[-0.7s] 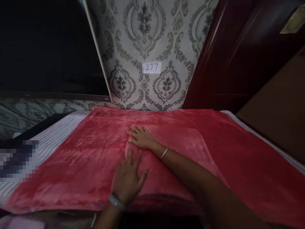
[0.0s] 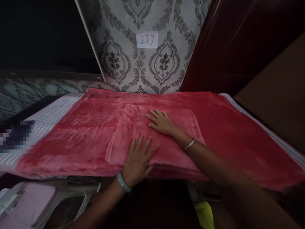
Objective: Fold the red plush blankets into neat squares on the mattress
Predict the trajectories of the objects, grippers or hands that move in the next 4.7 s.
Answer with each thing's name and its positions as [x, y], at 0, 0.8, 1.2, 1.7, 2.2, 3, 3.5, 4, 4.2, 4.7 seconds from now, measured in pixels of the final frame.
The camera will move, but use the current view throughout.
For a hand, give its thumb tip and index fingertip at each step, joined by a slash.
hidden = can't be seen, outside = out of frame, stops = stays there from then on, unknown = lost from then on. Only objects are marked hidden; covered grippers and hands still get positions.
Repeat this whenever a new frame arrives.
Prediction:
left hand: [156, 164]/[159, 145] [151, 163]/[156, 147] [182, 135]/[189, 128] [186, 128]/[191, 118] unknown
right hand: [148, 124]/[145, 115] [151, 130]/[148, 120] [159, 155]/[154, 140] [159, 156]/[157, 138] [174, 154]/[173, 140] [216, 158]/[207, 161] [218, 158]/[211, 161] [168, 163]/[168, 143] [169, 163]/[168, 144] [160, 128]/[158, 116]

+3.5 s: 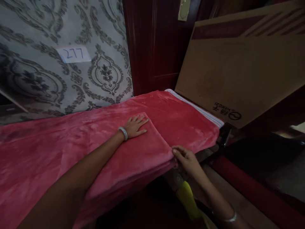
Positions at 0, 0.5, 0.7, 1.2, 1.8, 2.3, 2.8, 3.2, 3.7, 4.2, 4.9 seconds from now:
left hand: [146, 131]/[148, 120] [146, 132]/[148, 120] [147, 132]/[148, 120] [102, 136]/[102, 124] [96, 148]/[92, 137] [100, 154]/[100, 137] [125, 195]/[133, 173] [109, 197]/[114, 175] [104, 189]/[97, 169] [75, 212]/[75, 188] [119, 129]/[124, 124]
right hand: [170, 149]/[170, 153] [138, 176]/[131, 156] [139, 175]/[132, 156] [116, 146]/[112, 133] [109, 144]/[107, 133] [103, 137]/[100, 129] [98, 142]/[94, 134] [92, 140]/[90, 133] [73, 154]/[73, 145] [80, 143]/[77, 131] [119, 167]/[110, 153]

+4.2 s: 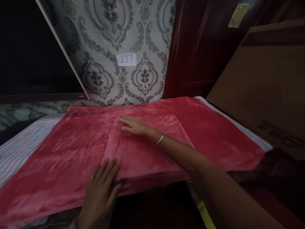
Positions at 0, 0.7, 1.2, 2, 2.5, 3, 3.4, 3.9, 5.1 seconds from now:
left hand: [116, 180]/[120, 162] [149, 124]/[153, 121] [155, 122]/[158, 118] [173, 124]/[176, 120] [172, 119]/[173, 113] [169, 111]/[172, 114] [168, 117]/[170, 118] [163, 115]/[164, 117] [128, 126]/[130, 122]
right hand: [122, 129]/[119, 119] [149, 157]/[142, 143] [169, 157]/[159, 143] [176, 180]/[165, 158] [178, 149]/[170, 134] [162, 126]/[158, 118] [170, 159]/[161, 145] [163, 145]/[155, 133] [128, 147]/[124, 134]

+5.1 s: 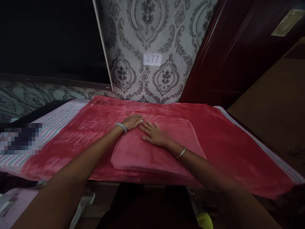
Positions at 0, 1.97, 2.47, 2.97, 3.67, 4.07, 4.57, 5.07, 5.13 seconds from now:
folded red plush blanket: [158, 144] [159, 141] [163, 128] [159, 131] stops
left hand: [142, 120]/[144, 117] [131, 129]/[128, 124] [133, 115]/[126, 102] [129, 125]/[126, 121] [139, 136]/[136, 122] [138, 142]/[138, 131] [132, 150]/[133, 134] [121, 149]/[129, 136] [121, 148]/[128, 137]
right hand: [140, 139]/[138, 127] [194, 142]/[188, 135] [202, 123]/[199, 114] [194, 135]/[189, 131] [179, 138]/[180, 128] [175, 144]/[174, 134] [182, 156]/[182, 141] [191, 155]/[190, 138] [191, 156]/[188, 138]

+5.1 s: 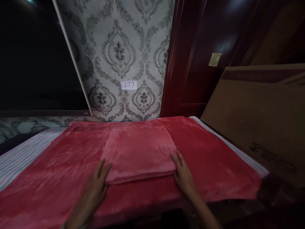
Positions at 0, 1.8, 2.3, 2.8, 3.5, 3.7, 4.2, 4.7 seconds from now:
folded red plush blanket: [139, 153] [144, 167] stops
left hand: [103, 182]/[111, 165] [121, 136]/[118, 139] [117, 137]/[116, 141] [133, 135]/[131, 130] [139, 142]/[137, 136] [137, 141]/[135, 136] [127, 139]/[125, 138] [126, 137]/[123, 133]
right hand: [178, 172]/[172, 154] [166, 133]/[165, 135] [168, 136]/[167, 137] [153, 133]/[153, 128] [148, 139]/[147, 135] [152, 138]/[153, 134] [162, 136]/[162, 134] [161, 135]/[162, 132]

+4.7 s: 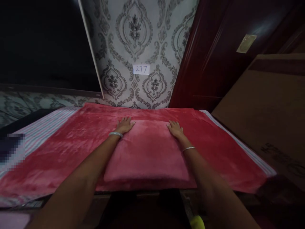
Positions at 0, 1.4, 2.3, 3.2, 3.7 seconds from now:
left hand: [134, 122]/[131, 118] [128, 137]/[126, 130] [121, 163]/[124, 148] [150, 126]/[149, 122] [141, 123]/[138, 123]
right hand: [168, 124]/[169, 121] [180, 142]/[180, 135] [184, 161]/[184, 148] [152, 125]/[151, 121] [162, 125]/[163, 124]

